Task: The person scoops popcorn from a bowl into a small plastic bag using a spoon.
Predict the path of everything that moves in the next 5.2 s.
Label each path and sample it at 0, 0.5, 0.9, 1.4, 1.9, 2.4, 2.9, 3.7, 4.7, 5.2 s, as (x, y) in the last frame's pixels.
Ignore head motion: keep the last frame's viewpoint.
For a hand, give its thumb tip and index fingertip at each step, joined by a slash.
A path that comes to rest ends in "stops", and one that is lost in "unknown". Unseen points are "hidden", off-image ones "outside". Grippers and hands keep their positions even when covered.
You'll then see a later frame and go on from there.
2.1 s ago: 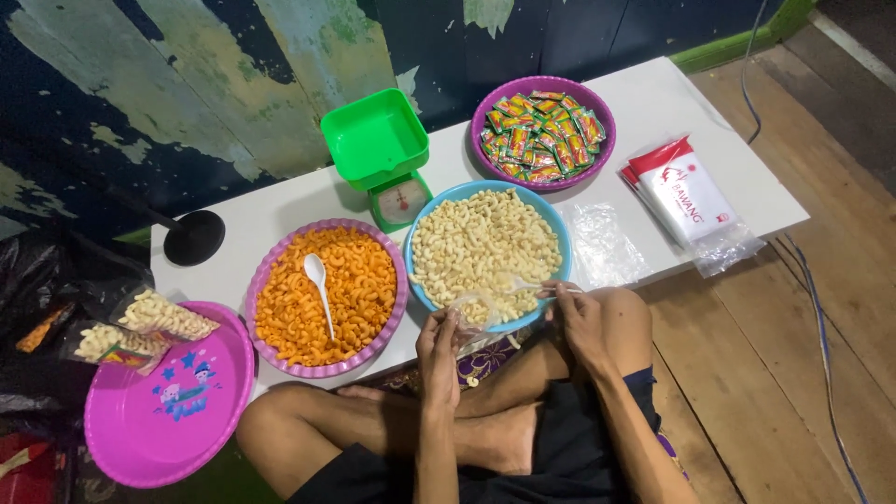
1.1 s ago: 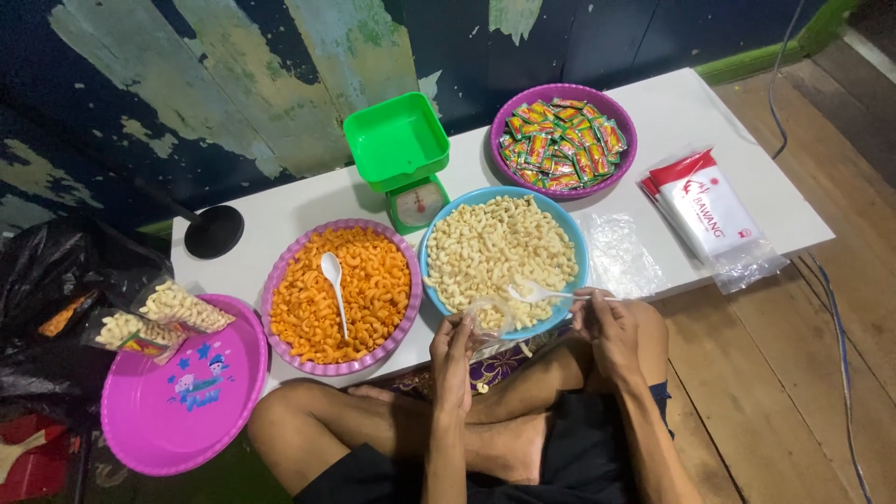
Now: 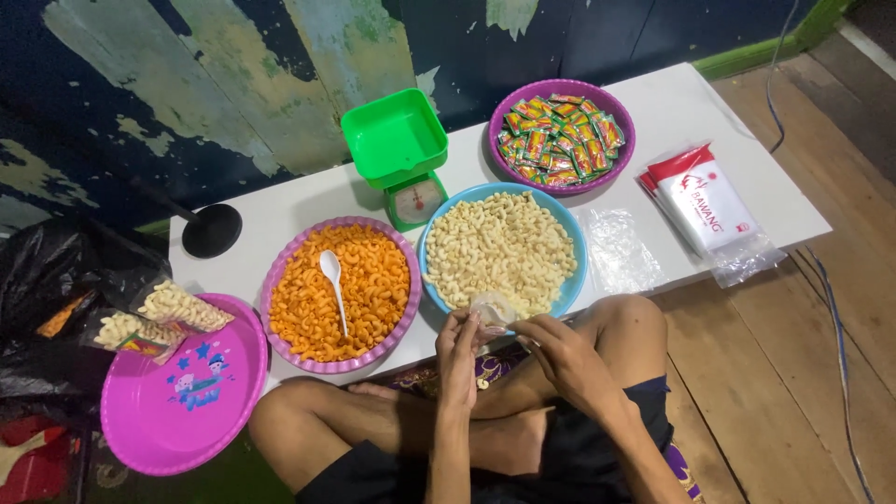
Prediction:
white plastic spoon: (504, 323) (557, 292) (556, 286) (549, 277) (549, 275) (521, 306) (503, 325) (571, 281) (549, 273) (540, 292)
right hand: (527, 344)/(513, 327) (596, 301)/(583, 296) (568, 281)/(559, 274) (585, 281)/(569, 276) (589, 281)/(572, 276) (551, 320)/(533, 309) (530, 337)/(518, 333) (593, 273)/(580, 277) (583, 280)/(565, 276) (588, 292)/(565, 298)

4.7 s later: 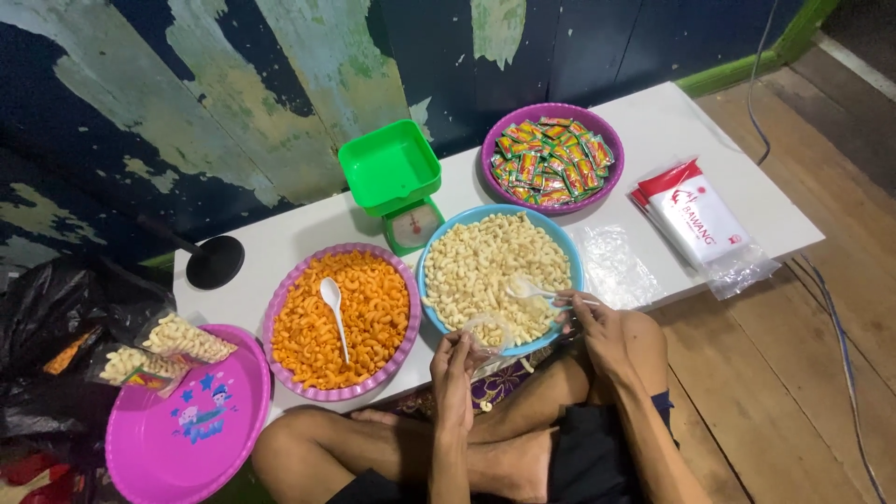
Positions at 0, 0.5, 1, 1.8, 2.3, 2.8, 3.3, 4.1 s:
white plastic spoon: (542, 293) (533, 312) (502, 344) (502, 336) (497, 354) (506, 345) (507, 343) (507, 337)
right hand: (576, 298)/(558, 295) (580, 310)/(558, 317) (535, 357)/(520, 346) (533, 378)/(518, 354) (523, 374)/(510, 358) (535, 379)/(511, 354) (526, 383)/(513, 356) (529, 369)/(515, 347)

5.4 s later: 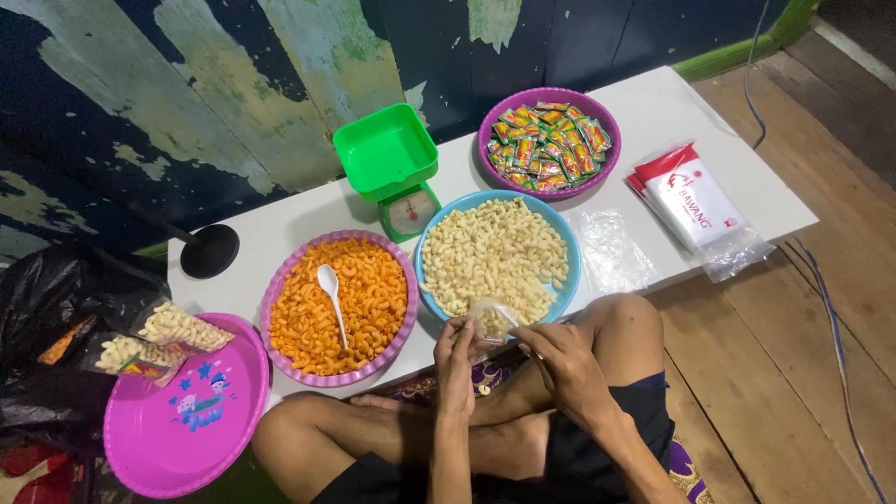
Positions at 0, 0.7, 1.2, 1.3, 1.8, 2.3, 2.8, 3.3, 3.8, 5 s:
white plastic spoon: (511, 321) (507, 330) (506, 328) (529, 313) (541, 280) (549, 278) (539, 276) (535, 280) (537, 295) (507, 317)
right hand: (526, 349)/(513, 329) (531, 355)/(517, 336) (540, 346)/(524, 335) (570, 330)/(552, 321) (545, 276)/(534, 275) (572, 278)/(556, 275) (570, 278)/(554, 275) (567, 279)/(551, 278) (588, 293)/(568, 290) (527, 343)/(514, 324)

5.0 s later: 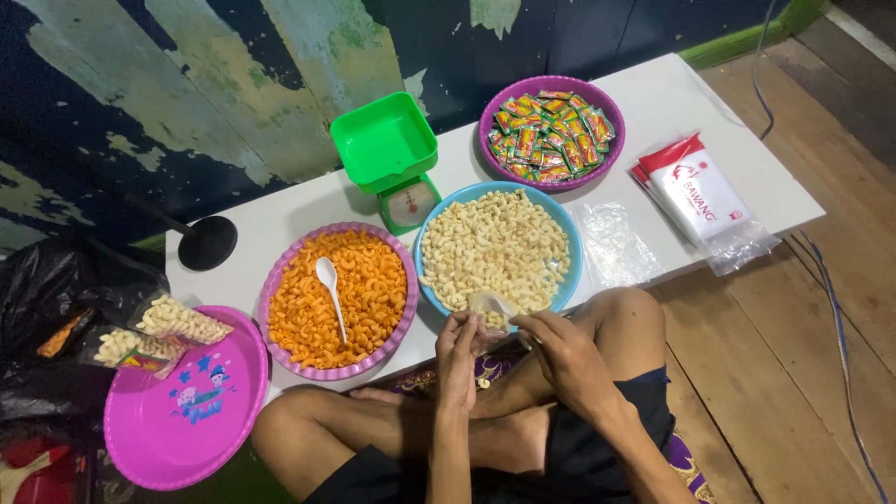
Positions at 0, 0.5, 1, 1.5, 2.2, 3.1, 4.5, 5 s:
white plastic spoon: (508, 314) (510, 316) (504, 324) (562, 267) (542, 272) (524, 308) (504, 325) (507, 327)
right hand: (529, 340)/(515, 320) (532, 340)/(520, 319) (525, 350)/(512, 333) (578, 267)/(567, 264) (573, 276)/(557, 272) (560, 305)/(549, 306) (529, 348)/(515, 324) (529, 349)/(515, 330)

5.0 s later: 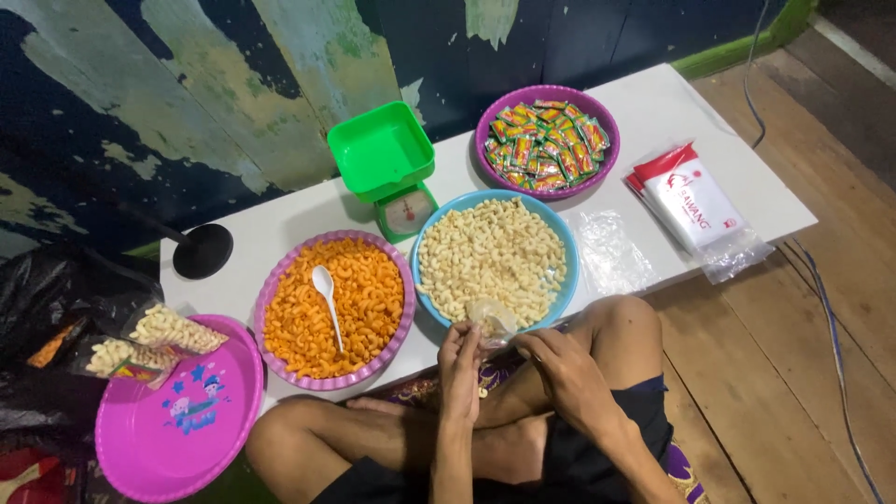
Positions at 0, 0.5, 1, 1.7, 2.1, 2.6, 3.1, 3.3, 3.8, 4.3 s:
white plastic spoon: (507, 337) (511, 334) (508, 320) (513, 327) (512, 323) (526, 317) (545, 290) (546, 285) (544, 285) (518, 313)
right hand: (529, 360)/(515, 340) (529, 350)/(522, 331) (524, 350)/(516, 325) (529, 355)/(516, 336) (526, 350)/(517, 330) (562, 336)/(553, 326) (557, 283)/(545, 287) (575, 278)/(557, 280) (591, 284)/(573, 283) (543, 314)/(535, 312)

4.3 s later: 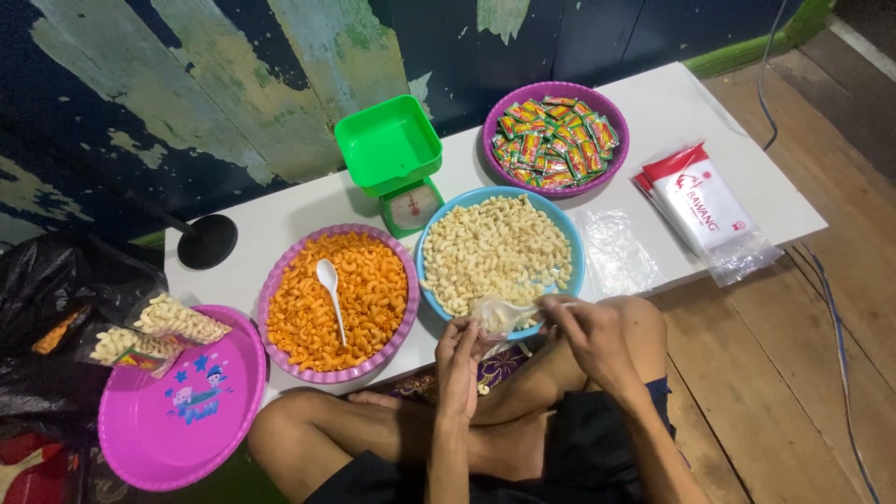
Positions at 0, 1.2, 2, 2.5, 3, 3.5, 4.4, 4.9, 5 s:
white plastic spoon: (522, 309) (507, 319) (515, 318) (515, 319) (511, 325) (512, 323) (510, 325) (552, 274) (542, 273)
right hand: (548, 310)/(539, 308) (525, 343)/(515, 327) (534, 351)/(520, 326) (538, 346)/(523, 324) (533, 356)/(519, 335) (533, 347)/(526, 330) (543, 347)/(529, 334) (574, 270)/(561, 271) (554, 271)/(545, 272)

